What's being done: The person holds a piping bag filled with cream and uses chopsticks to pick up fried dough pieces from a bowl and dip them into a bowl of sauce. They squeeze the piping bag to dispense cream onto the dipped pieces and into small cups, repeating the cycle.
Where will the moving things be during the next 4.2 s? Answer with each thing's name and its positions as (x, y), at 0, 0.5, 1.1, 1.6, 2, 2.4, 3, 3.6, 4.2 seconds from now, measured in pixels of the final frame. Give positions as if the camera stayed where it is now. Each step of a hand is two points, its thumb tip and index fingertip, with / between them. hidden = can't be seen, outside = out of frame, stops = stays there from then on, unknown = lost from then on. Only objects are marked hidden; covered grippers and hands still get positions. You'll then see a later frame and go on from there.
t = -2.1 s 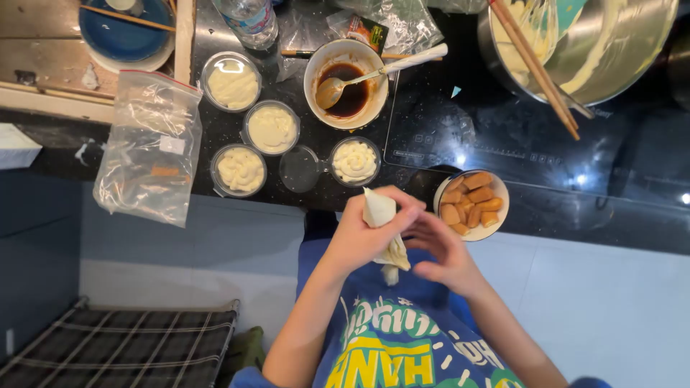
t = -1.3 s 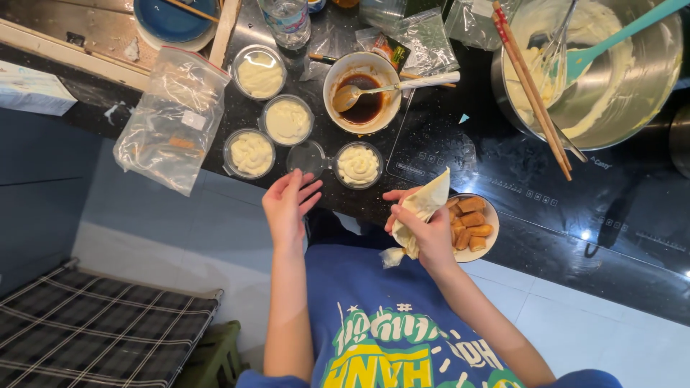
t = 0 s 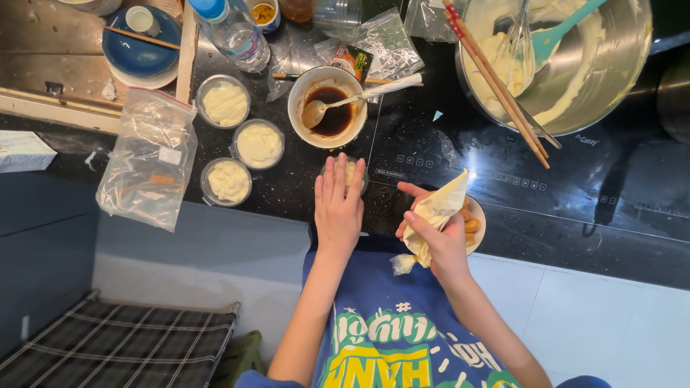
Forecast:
cream-filled piping bag: (433, 216) (432, 210) (440, 214) (427, 212) (370, 205) (271, 205) (241, 208) (298, 199) (375, 211)
lidded plastic cup of cream: (345, 176) (351, 173) (348, 178) (346, 183) (267, 222) (71, 190) (87, 124) (181, 156) (234, 102)
left hand: (354, 197)/(360, 160) (363, 189)/(365, 154) (372, 174)/(354, 153) (368, 201)/(352, 158) (295, 232)/(257, 188) (110, 190)/(35, 165) (118, 137)/(63, 99) (204, 174)/(163, 122) (265, 120)/(219, 66)
right hand: (409, 216)/(414, 203) (409, 213)/(406, 198) (416, 217)/(413, 208) (406, 216)/(404, 206) (348, 210)/(347, 202) (251, 213)/(253, 208) (221, 212)/(227, 213) (282, 199)/(284, 195) (359, 212)/(355, 207)

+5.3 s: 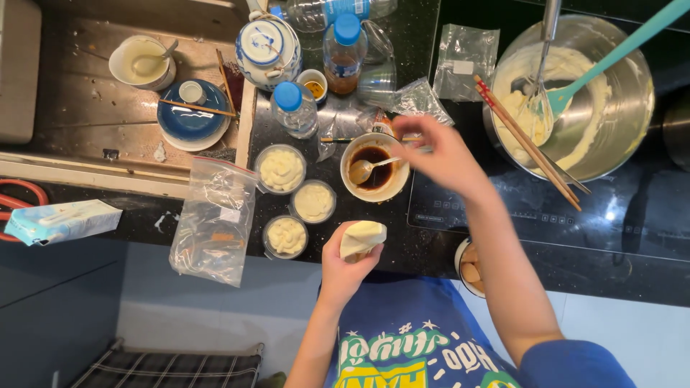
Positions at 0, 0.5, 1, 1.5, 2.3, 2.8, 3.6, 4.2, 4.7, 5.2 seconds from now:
cream-filled piping bag: (360, 239) (353, 230) (352, 241) (343, 283) (383, 279) (383, 279) (431, 270) (405, 280) (341, 280) (326, 269)
clear plastic cup with hinged lid: hidden (392, 87) (462, 83) (414, 242) (400, 220) stops
pair of red-tipped wooden chopsticks: (527, 143) (527, 143) (527, 143) (527, 143) (527, 143) (557, 124) (663, 314) (657, 307) (501, 197) (453, 218)
golden fried dough piece: hidden hidden hidden hidden hidden hidden hidden (522, 256) (405, 179) (393, 170)
left hand: (382, 247)/(372, 229) (374, 237)/(365, 220) (378, 248)/(363, 230) (378, 287)/(362, 272) (413, 290)/(398, 269) (413, 286)/(399, 269) (455, 282)/(443, 264) (433, 285)/(419, 270) (373, 279)/(356, 267) (356, 270)/(341, 258)
right hand: (395, 152)/(396, 123) (391, 95)/(416, 62) (456, 118)/(472, 90) (441, 259)/(427, 254) (535, 217)/(540, 204) (551, 145)/(558, 137) (627, 292)/(602, 289) (609, 285)/(605, 271) (473, 179)/(467, 164) (430, 203)/(429, 195)

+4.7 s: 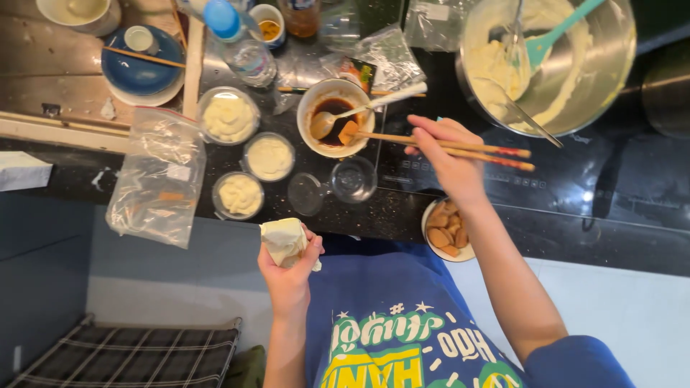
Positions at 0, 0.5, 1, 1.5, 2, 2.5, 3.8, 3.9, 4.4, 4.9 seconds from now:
cream-filled piping bag: (285, 239) (270, 229) (269, 229) (269, 229) (266, 232) (271, 231) (341, 216) (355, 216) (340, 226) (274, 242)
pair of red-tipped wooden chopsticks: (444, 148) (398, 171) (421, 158) (381, 172) (411, 161) (446, 168) (605, 251) (593, 254) (563, 231) (427, 140)
golden fried dough piece: (349, 133) (343, 125) (349, 126) (338, 113) (343, 123) (353, 127) (334, 175) stops
golden fried dough piece: hidden hidden hidden hidden hidden hidden hidden hidden (456, 200) (335, 131)
left hand: (318, 239)/(301, 227) (301, 229)/(286, 218) (301, 229)/(284, 217) (300, 230)/(282, 218) (297, 232)/(279, 219) (303, 233)/(285, 219) (370, 226)/(357, 208) (383, 227)/(371, 209) (370, 233)/(356, 217) (307, 241)/(291, 230)
right hand: (421, 132)/(415, 117) (376, 157)/(373, 149) (392, 142)/(392, 138) (358, 162)/(357, 150) (382, 147)/(375, 131) (422, 149)/(420, 133) (588, 221)/(564, 233) (576, 227)/(556, 232) (564, 218)/(539, 219) (409, 120)/(397, 127)

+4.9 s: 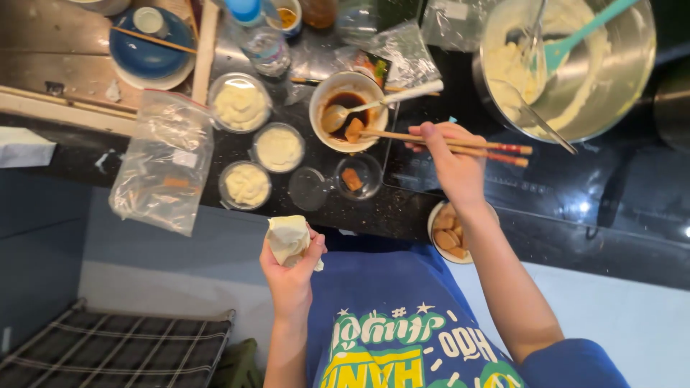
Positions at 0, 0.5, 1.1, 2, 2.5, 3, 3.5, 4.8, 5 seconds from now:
cream-filled piping bag: (288, 238) (276, 231) (277, 222) (260, 236) (259, 238) (256, 237) (258, 233) (267, 232) (275, 228)
pair of red-tipped wooden chopsticks: (444, 144) (415, 138) (414, 119) (402, 134) (392, 147) (389, 148) (434, 119) (435, 182) (464, 188)
golden fried dough piece: (354, 130) (347, 120) (336, 121) (340, 113) (345, 110) (342, 96) (350, 110) (350, 162) (357, 164)
left hand: (320, 239)/(305, 227) (305, 233)/(287, 219) (305, 224)/(288, 209) (289, 233)/(272, 222) (290, 234)/(273, 223) (287, 232)/(270, 221) (289, 230)/(273, 219) (299, 232)/(282, 220) (308, 229)/(292, 216)
right hand: (429, 124)/(416, 130) (389, 145)/(385, 138) (388, 119)/(385, 115) (378, 131)/(375, 122) (370, 144)/(369, 129) (371, 148)/(362, 135) (409, 113)/(404, 97) (411, 176)/(408, 168) (436, 180)/(434, 172)

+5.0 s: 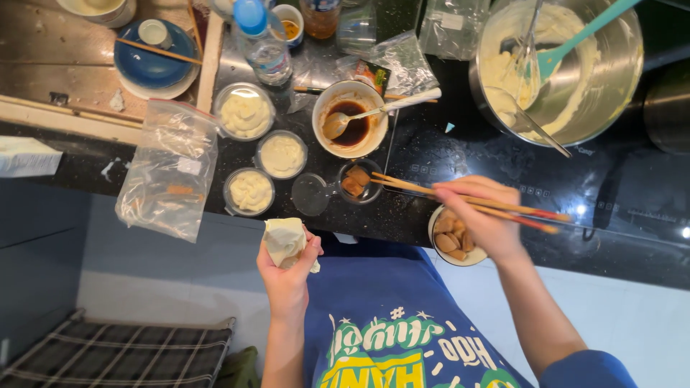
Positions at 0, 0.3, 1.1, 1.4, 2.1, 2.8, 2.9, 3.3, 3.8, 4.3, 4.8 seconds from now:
cream-filled piping bag: (285, 240) (323, 226) (367, 227) (351, 229) (327, 219) (322, 219) (321, 218) (316, 222) (302, 236) (275, 243) (272, 245)
pair of red-tipped wooden chopsticks: (469, 202) (579, 227) (562, 221) (560, 216) (567, 210) (560, 206) (558, 205) (539, 203) (494, 147) (453, 148) (429, 130)
golden fried dough piece: hidden hidden hidden hidden hidden hidden hidden hidden (383, 144) (361, 128) (356, 126)
left hand: (316, 241)/(301, 229) (352, 233)/(338, 219) (395, 234)/(383, 219) (381, 234)/(367, 220) (356, 225)/(343, 210) (353, 224)/(339, 209) (352, 224)/(337, 210) (348, 226)/(333, 211) (334, 237)/(317, 226) (306, 242)/(289, 230) (303, 242)/(286, 232)
right hand: (441, 194)/(439, 186) (569, 205)/(547, 216) (524, 232)/(519, 221) (525, 226)/(521, 218) (539, 211)/(536, 210) (537, 204)/(530, 203) (535, 205)/(529, 204) (514, 209)/(506, 204) (484, 129)/(470, 135) (421, 143)/(420, 140) (395, 141)/(396, 129)

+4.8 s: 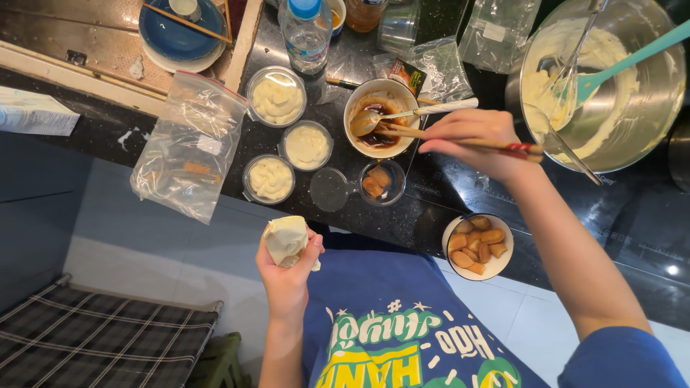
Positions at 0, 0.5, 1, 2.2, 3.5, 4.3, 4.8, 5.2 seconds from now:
cream-filled piping bag: (287, 239) (287, 241) (286, 243) (287, 256) (335, 229) (367, 212) (430, 210) (467, 229)
pair of red-tipped wooden chopsticks: (461, 141) (466, 158) (450, 169) (447, 137) (559, 90) (570, 109) stops
golden fried dough piece: (385, 127) (381, 128) (385, 126) (377, 192) (401, 186) stops
left hand: (318, 239)/(302, 227) (318, 240)/(302, 227) (318, 242)/(301, 230) (318, 253)/(302, 243) (363, 237)/(349, 222) (384, 222)/(392, 209) (434, 207)/(466, 201) (466, 212)/(481, 200)
right hand: (424, 148)/(427, 136) (435, 149)/(433, 144) (428, 157)/(422, 139) (418, 154)/(406, 146) (542, 89)/(584, 59) (453, 249)/(449, 242) (438, 274)/(438, 253) (566, 275)/(519, 276)

